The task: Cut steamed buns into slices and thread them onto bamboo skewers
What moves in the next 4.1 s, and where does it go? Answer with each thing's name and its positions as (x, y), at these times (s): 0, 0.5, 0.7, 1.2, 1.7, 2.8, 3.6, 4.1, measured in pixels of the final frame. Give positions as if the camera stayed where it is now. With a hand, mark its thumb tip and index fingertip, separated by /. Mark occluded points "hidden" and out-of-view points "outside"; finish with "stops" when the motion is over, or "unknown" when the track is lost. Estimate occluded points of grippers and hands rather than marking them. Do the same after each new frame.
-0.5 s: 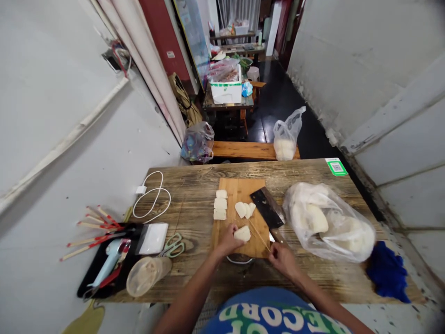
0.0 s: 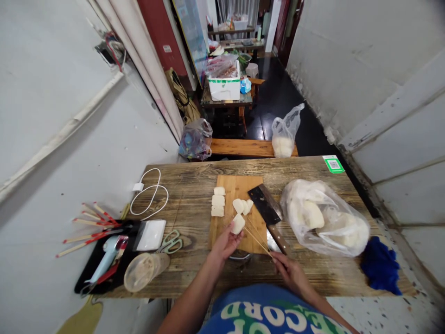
large steamed bun slice: (238, 224) (240, 222) (240, 221) (247, 221) (251, 227) (238, 219) (243, 222) (247, 225)
pair of bamboo skewers: (258, 241) (259, 242) (260, 240) (265, 221) (260, 205) (258, 238) (262, 241) (263, 243)
left hand: (234, 223)/(234, 222) (236, 222)/(236, 218) (237, 221)/(237, 218) (245, 223)/(243, 221) (254, 231)/(249, 223) (236, 220)/(234, 214) (242, 223)/(242, 217) (247, 226)/(246, 219)
right hand: (275, 259)/(268, 255) (277, 263)/(268, 256) (278, 261)/(268, 255) (266, 245)/(265, 241) (262, 224)/(261, 223) (278, 259)/(267, 247) stops

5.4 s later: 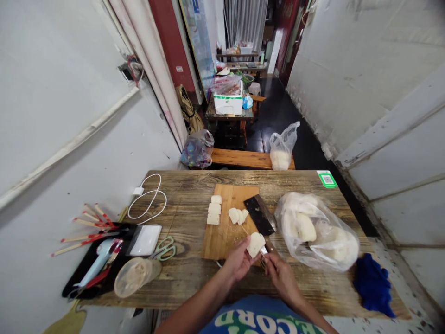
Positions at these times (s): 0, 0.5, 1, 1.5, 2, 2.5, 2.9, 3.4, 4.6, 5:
large steamed bun slice: (255, 244) (264, 245) (256, 249) (254, 251) (254, 252) (253, 252) (255, 252) (256, 251) (265, 249) (270, 246)
medium steamed bun slice: (234, 215) (236, 214) (230, 222) (233, 225) (234, 226) (232, 226) (235, 228) (239, 229) (256, 237) (263, 234)
small steamed bun slice: (243, 216) (243, 216) (243, 216) (243, 216) (243, 216) (243, 216) (243, 216) (243, 216) (243, 216) (249, 209)
pair of bamboo skewers: (260, 253) (265, 250) (250, 240) (248, 244) (248, 243) (247, 243) (249, 243) (250, 243) (268, 258) (274, 257)
left hand: (250, 238)/(254, 237) (234, 220)/(237, 204) (231, 224)/(231, 220) (231, 225)/(233, 220) (232, 226)/(232, 221) (231, 226)/(231, 221) (234, 228)/(234, 222) (238, 230)/(238, 223) (243, 213)/(241, 209) (250, 212)/(247, 209)
right hand: (266, 258)/(264, 267) (275, 261)/(271, 267) (268, 262)/(266, 270) (266, 265)/(263, 272) (266, 266)/(263, 275) (266, 267)/(263, 275) (267, 267)/(262, 273) (267, 266)/(263, 272) (276, 265)/(271, 270) (281, 262)/(275, 268)

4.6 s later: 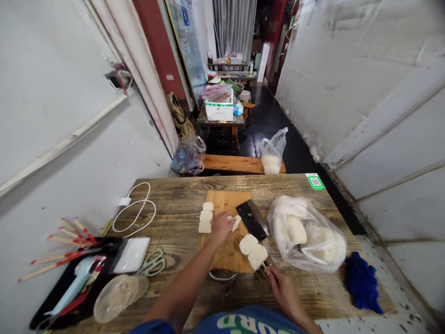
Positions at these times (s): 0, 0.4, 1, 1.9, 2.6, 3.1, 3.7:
large steamed bun slice: (257, 256) (263, 253) (253, 251) (253, 253) (252, 256) (251, 252) (245, 258)
medium steamed bun slice: (248, 244) (254, 241) (244, 241) (242, 243) (243, 246) (242, 240) (236, 247)
small steamed bun slice: (236, 223) (241, 215) (235, 225) (234, 229) (238, 235) (236, 229) (229, 237)
pair of bamboo skewers: (261, 265) (266, 264) (260, 264) (260, 266) (259, 267) (257, 263) (251, 270)
left hand: (236, 220)/(233, 216) (242, 219)/(239, 215) (233, 225)/(234, 218) (231, 227)/(234, 222) (236, 234)/(239, 229) (229, 225)/(236, 226) (226, 230)/(232, 229)
right hand: (269, 271)/(264, 277) (273, 268)/(268, 275) (264, 267)/(258, 267) (265, 269)/(258, 270) (263, 270)/(257, 274) (260, 265)/(255, 270) (254, 273)/(252, 280)

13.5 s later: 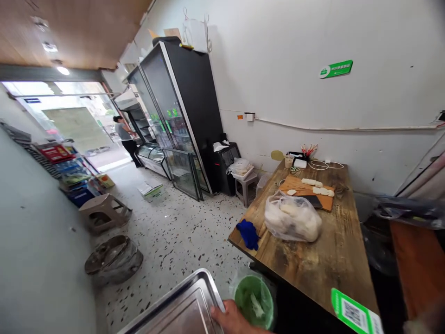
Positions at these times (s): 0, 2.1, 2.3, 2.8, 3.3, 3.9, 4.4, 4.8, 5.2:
large steamed bun slice: hidden (319, 187) (319, 187) (319, 187) (319, 187) (320, 189) (329, 181) (342, 175) (345, 176)
medium steamed bun slice: hidden (326, 186) (326, 186) (326, 186) (326, 186) (328, 185) (335, 174) (343, 166) (343, 166)
small steamed bun slice: hidden (333, 187) (333, 187) (333, 187) (333, 187) (334, 184) (341, 169) (344, 160) (342, 160)
pair of bamboo skewers: hidden (307, 188) (307, 188) (307, 188) (307, 188) (311, 191) (321, 187) (340, 182) (347, 184)
skewer of three squarish bun slices: (311, 182) (311, 182) (311, 182) (311, 182) (311, 182) (315, 180) (324, 169) (329, 167) (332, 170)
rectangular metal tray: hidden (300, 161) (311, 163) (327, 165) stops

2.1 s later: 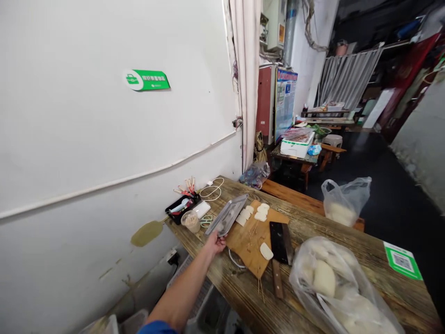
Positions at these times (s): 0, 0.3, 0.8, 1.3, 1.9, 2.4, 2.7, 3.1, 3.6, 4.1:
large steamed bun slice: (261, 217) (261, 217) (261, 217) (261, 217) (263, 217) (253, 204) (245, 191) (244, 190) (245, 186) (245, 186)
medium steamed bun slice: (262, 211) (262, 211) (262, 211) (262, 211) (264, 208) (251, 195) (240, 185) (239, 185) (242, 182) (242, 182)
small steamed bun slice: (264, 206) (264, 206) (264, 206) (264, 206) (266, 203) (251, 188) (237, 180) (235, 181) (240, 179) (240, 179)
pair of bamboo skewers: (256, 231) (256, 231) (256, 231) (256, 231) (260, 228) (255, 215) (248, 197) (249, 194) (249, 190) (249, 190)
skewer of three squarish bun slices: (245, 215) (245, 215) (245, 215) (245, 215) (246, 215) (237, 199) (233, 194) (236, 194) (238, 190) (238, 190)
rectangular metal tray: (227, 216) (231, 205) (232, 194) stops
left hand: (219, 230)/(223, 232) (223, 215)/(225, 218) (225, 198)/(226, 202) (234, 213)/(233, 214) (239, 218)/(238, 221) (236, 204)/(236, 206) (239, 196)/(239, 196) (244, 195)/(244, 194) unknown

